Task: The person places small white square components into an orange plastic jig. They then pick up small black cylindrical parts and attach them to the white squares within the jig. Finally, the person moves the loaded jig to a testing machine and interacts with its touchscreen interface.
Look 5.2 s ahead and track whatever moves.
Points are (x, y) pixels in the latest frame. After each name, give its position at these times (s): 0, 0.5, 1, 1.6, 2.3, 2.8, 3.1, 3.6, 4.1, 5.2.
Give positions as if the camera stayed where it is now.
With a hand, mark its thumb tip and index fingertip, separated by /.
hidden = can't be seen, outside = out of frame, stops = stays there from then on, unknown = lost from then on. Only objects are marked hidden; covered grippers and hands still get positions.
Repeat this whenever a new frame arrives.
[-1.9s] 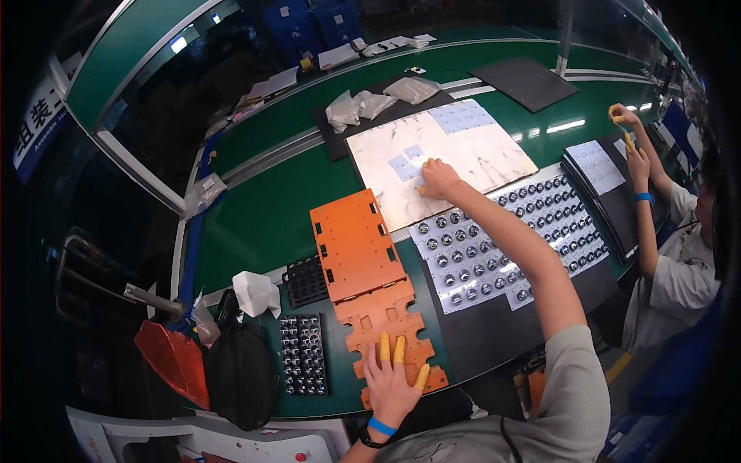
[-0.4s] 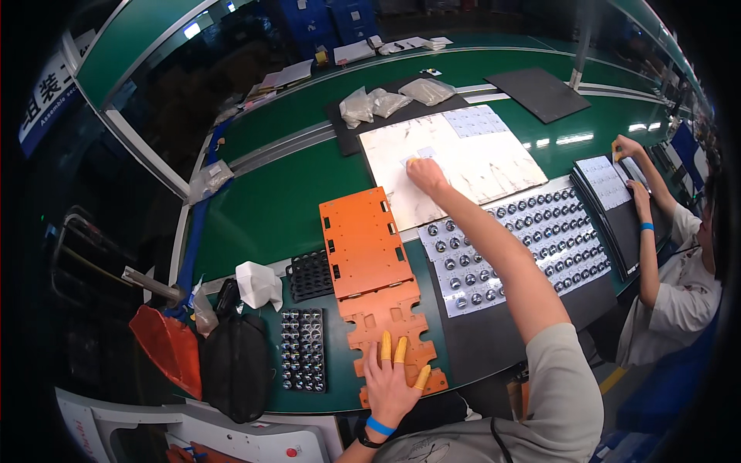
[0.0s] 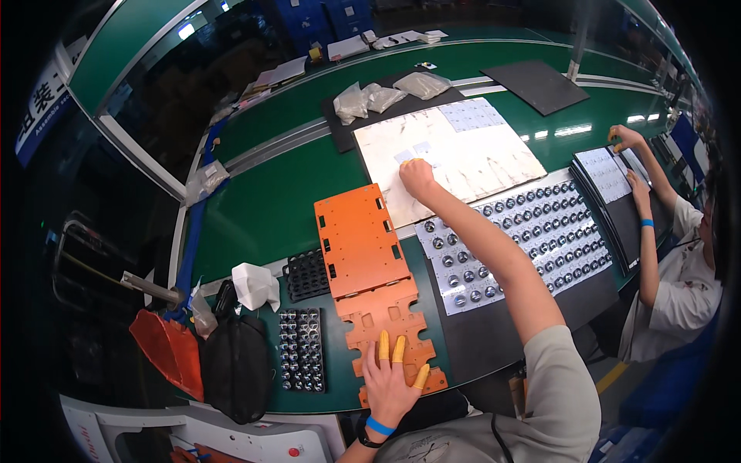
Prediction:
right hand: (409, 177)/(408, 172) (411, 168)/(409, 164) (428, 171)/(427, 164) (425, 161)/(425, 155) (427, 151)/(424, 143) (401, 162)/(399, 155) (402, 160)/(399, 155) (398, 157)/(397, 148) (403, 144)/(404, 135) (419, 154)/(417, 148)

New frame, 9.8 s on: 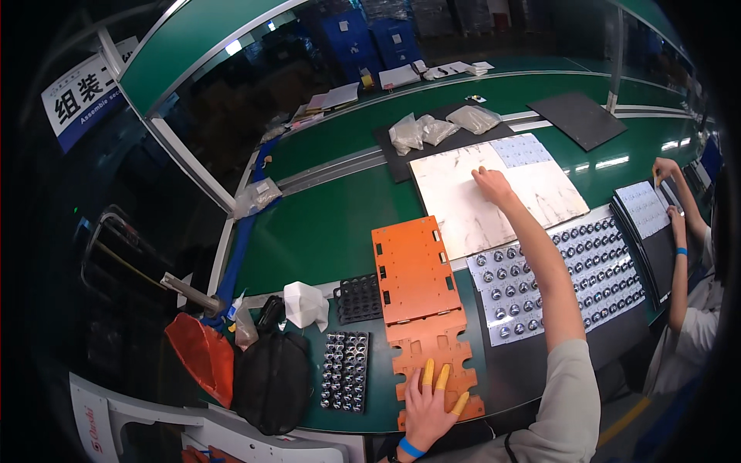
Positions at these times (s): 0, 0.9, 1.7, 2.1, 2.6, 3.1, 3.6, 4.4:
stack of small white square plates: hidden hidden (364, 427) (353, 435) (367, 439) (392, 428) (389, 440) hidden
small white square plate: hidden hidden hidden hidden (366, 429) (387, 419) (386, 433) (410, 414)
black cylindrical part: hidden hidden hidden hidden (374, 412) (396, 417) (398, 428) (419, 408)
left hand: (465, 395)/(445, 370) (404, 394)/(432, 367) (345, 414)/(361, 409) (333, 424)/(349, 415) (347, 416)/(374, 409) (370, 411)/(392, 395) (381, 435)/(389, 408) (398, 404)/(411, 387)
right hand: (485, 185)/(477, 176) (439, 396)/(420, 386) (350, 392)/(356, 384) (344, 376)/(343, 370) (379, 418)/(383, 406) (405, 424)/(404, 409) (405, 436)/(406, 422) (417, 424)/(426, 402)

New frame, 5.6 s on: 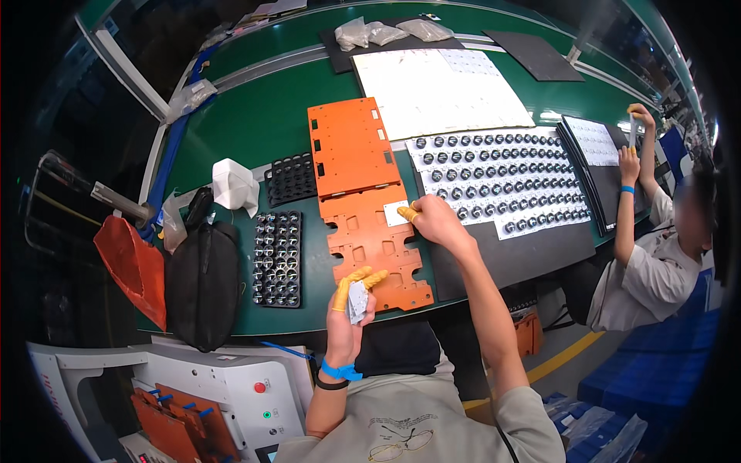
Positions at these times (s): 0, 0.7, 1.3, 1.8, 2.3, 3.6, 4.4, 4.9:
stack of small white square plates: (357, 302) (326, 324) (308, 349) (300, 348) (300, 339) (330, 318) (332, 325) (296, 340)
small white square plate: hidden hidden (304, 330) (300, 328) (313, 320) (346, 302) (407, 242) (404, 243)
black cylindrical part: hidden hidden hidden (287, 272) (326, 315) (357, 298) hidden hidden
left hand: (341, 280)/(368, 270) (312, 310)/(331, 291) (290, 326)/(306, 306) (288, 333)/(302, 308) (329, 334)/(305, 295) (339, 309)/(350, 281) (319, 306)/(343, 289) (282, 327)/(298, 306)
right hand: (408, 213)/(418, 220) (333, 241)/(338, 235) (283, 262)/(281, 256) (285, 282)/(293, 270) (336, 323)/(329, 305) (368, 316)/(355, 292) (415, 240)/(435, 249) (282, 264)/(292, 249)

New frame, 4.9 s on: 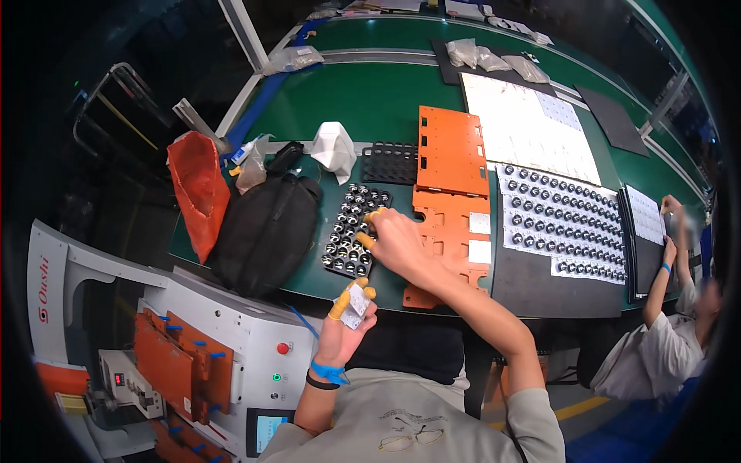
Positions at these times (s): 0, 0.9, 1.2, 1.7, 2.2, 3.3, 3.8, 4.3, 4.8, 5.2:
stack of small white square plates: (352, 310) (368, 304) (371, 304) (398, 282) (389, 278) (448, 315) (379, 306) (369, 295) (367, 289) (387, 295)
small white square plate: (358, 299) (392, 276) (402, 280) (424, 264) (484, 282) (478, 281) (480, 279) stops
small white square plate: hidden hidden hidden hidden hidden hidden hidden hidden (368, 283) (389, 288)
black cylindrical part: (365, 228) (406, 273) (410, 288) (429, 272) hidden hidden hidden hidden hidden hidden
black cylindrical part: hidden hidden hidden hidden hidden hidden hidden hidden (380, 211) (399, 284)
left hand: (345, 293)/(365, 278) (411, 305)/(382, 261) (414, 309)/(391, 260) (437, 283)/(420, 246) (417, 271)/(407, 250) (456, 306)/(459, 299) (377, 311)/(386, 280) (369, 285)/(379, 266) (348, 267)/(387, 264) (378, 268)/(403, 268)
right hand: (362, 235)/(375, 225) (413, 284)/(409, 261) (425, 298)/(416, 273) (436, 290)/(439, 271) (486, 284)/(493, 300) (481, 280)/(495, 295) (423, 263)/(438, 257) (367, 214)/(369, 207) (375, 221)/(388, 212) (408, 291)/(406, 276)

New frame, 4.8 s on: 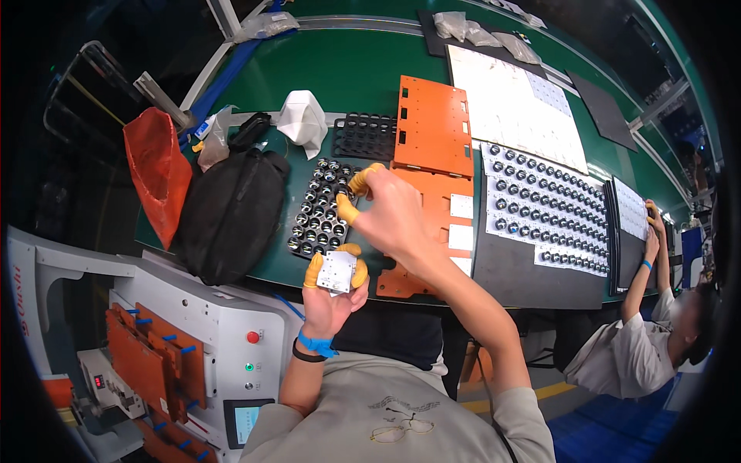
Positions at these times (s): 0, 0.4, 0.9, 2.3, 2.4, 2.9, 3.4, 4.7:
stack of small white square plates: (336, 278) (358, 284) (386, 295) (402, 306) (404, 306) (393, 292) (381, 296) (367, 265)
small white square plate: (337, 271) (359, 276) (389, 285) (405, 295) (407, 295) (430, 288) (417, 290) hidden
black cylindrical part: (348, 191) (370, 273) (392, 276) (409, 290) (409, 290) (430, 279) (419, 284) hidden
left hand: (314, 254)/(357, 249) (347, 254)/(375, 254) (373, 278)/(401, 264) (403, 282)/(412, 275) (400, 280)/(412, 275) (408, 286)/(418, 276) (410, 293)/(402, 282) (382, 263)/(366, 258)
right hand: (343, 202)/(358, 192) (381, 281)/(378, 264) (396, 284)/(401, 266) (429, 300)/(419, 283) (427, 302)/(419, 282) (421, 288)/(428, 267) (413, 303)/(407, 276) (341, 209)/(346, 194)

